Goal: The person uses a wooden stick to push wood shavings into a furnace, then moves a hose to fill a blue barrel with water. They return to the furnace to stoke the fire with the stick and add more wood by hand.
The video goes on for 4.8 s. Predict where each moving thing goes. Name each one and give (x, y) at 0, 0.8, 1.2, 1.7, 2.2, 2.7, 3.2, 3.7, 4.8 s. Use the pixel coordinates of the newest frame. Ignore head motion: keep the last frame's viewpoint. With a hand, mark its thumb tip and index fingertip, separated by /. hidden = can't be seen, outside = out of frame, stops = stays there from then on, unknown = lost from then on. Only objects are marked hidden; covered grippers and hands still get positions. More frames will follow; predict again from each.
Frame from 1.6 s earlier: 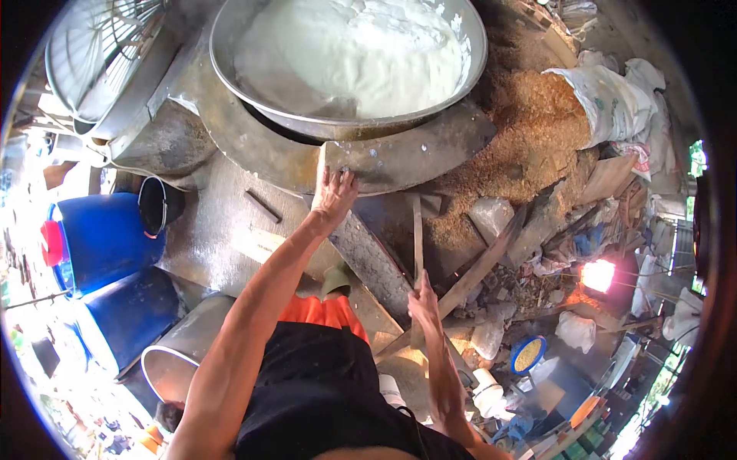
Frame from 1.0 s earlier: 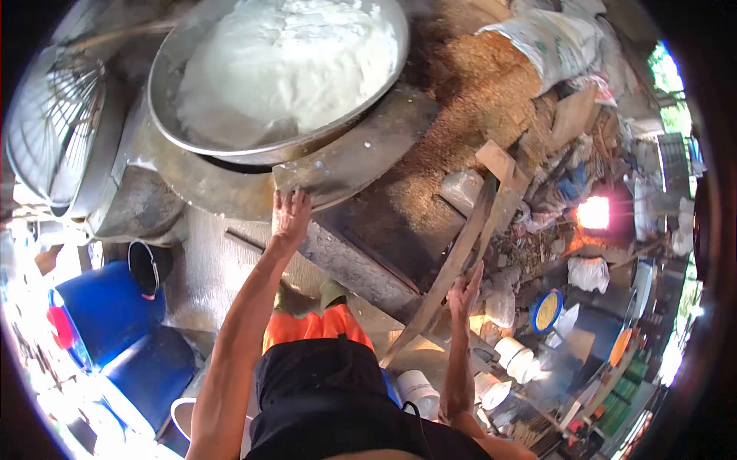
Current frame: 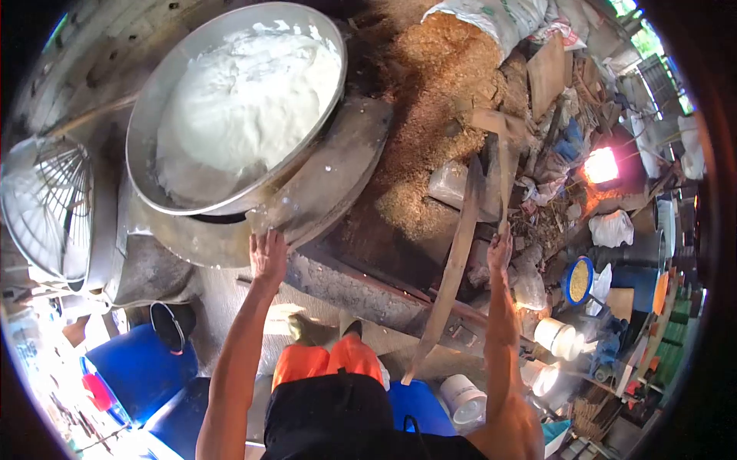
T-headed wooden pusher stick: (504, 184) (502, 121) (472, 78) (436, 62) (414, 61) (410, 38) (409, 66) (402, 49) (436, 115)
left hand: (285, 244)/(280, 233) (285, 244)/(282, 232) (288, 244)/(282, 228) (287, 244)/(281, 227) (287, 244)/(280, 228) (286, 241)/(279, 227) (287, 231)/(281, 217) (286, 241)/(279, 229) (284, 242)/(279, 229)
right hand: (498, 231)/(509, 221) (499, 154)/(507, 143) (462, 99)/(472, 90) (431, 100)/(441, 87) (431, 97)/(428, 79) (423, 65)/(426, 52) (432, 104)/(430, 85) (421, 75)/(424, 61) (473, 164)/(468, 142)

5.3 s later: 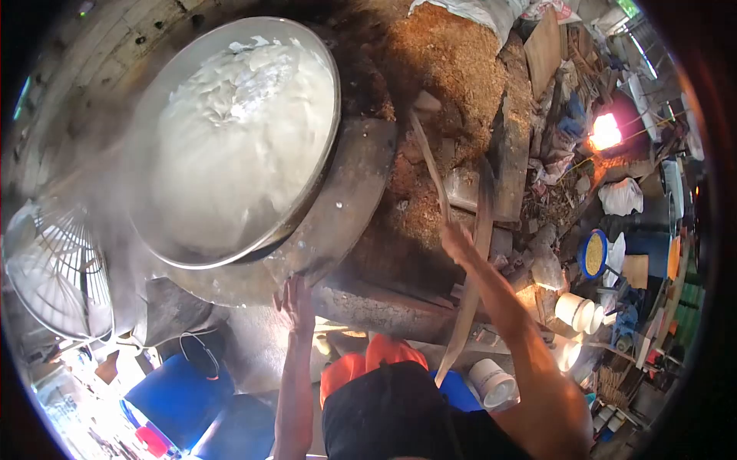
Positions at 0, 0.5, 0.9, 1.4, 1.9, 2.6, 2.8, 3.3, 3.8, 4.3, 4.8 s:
T-headed wooden pusher stick: (432, 167) (449, 195) (420, 273) (474, 259) (491, 262) (511, 256) (509, 242) (506, 248) (506, 258) stops
left hand: (305, 288)/(302, 277) (303, 290)/(299, 279) (285, 377)/(280, 369) (277, 418)/(277, 415) (279, 425)/(278, 424) (300, 428)/(298, 426) (295, 426)/(293, 424) (297, 429)/(295, 429) (309, 430)/(308, 427) (286, 440)/(287, 441) (262, 423)/(263, 423)
right hand: (449, 232)/(441, 215) (451, 280)/(461, 254) (419, 355)/(427, 330) (427, 362)/(446, 348) (450, 354)/(471, 340) (480, 341)/(494, 325) (474, 333)/(488, 319) (478, 333)/(486, 322) (365, 383)/(364, 378) (395, 395)/(396, 395) (394, 393)/(395, 391)

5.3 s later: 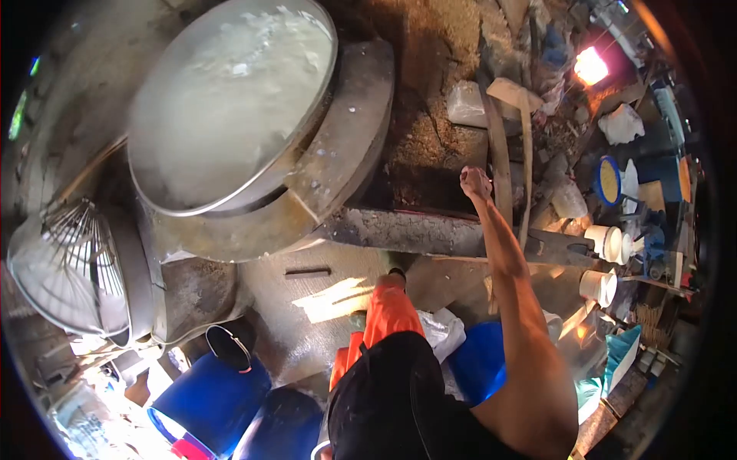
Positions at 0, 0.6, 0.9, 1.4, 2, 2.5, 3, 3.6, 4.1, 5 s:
thin dark twig: (435, 136) (434, 128) (435, 131) (556, 208) (630, 237) (598, 165) hidden hidden hidden hidden
left hand: (330, 434)/(332, 438) (336, 417)/(339, 424) (326, 411)/(329, 418) (277, 344)/(276, 346) (338, 408)/(342, 412) (337, 406)/(339, 405) (360, 403)/(356, 403) (332, 404)/(321, 402) (340, 417)/(342, 418) (324, 420)/(327, 420)
right hand: (460, 171)/(464, 171) (443, 160)/(446, 154) (438, 161)/(441, 156) (577, 188)/(578, 182) (650, 213)/(650, 210) (595, 181)/(599, 174) (624, 191)/(623, 189) (430, 358)/(426, 349) (448, 347)/(447, 337) (451, 365)/(453, 356)

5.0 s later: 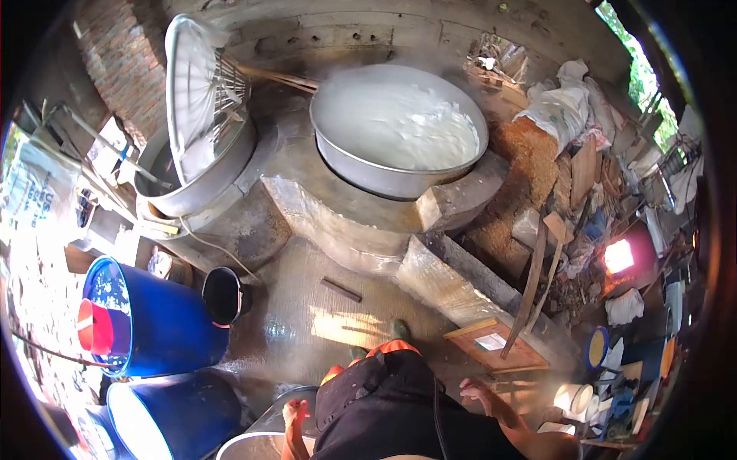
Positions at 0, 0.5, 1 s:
left hand: (303, 399)/(303, 403) (310, 398)/(310, 402) (316, 381)/(315, 387)
right hand: (459, 389)/(460, 385) (452, 335)/(444, 330) (460, 369)/(456, 369)

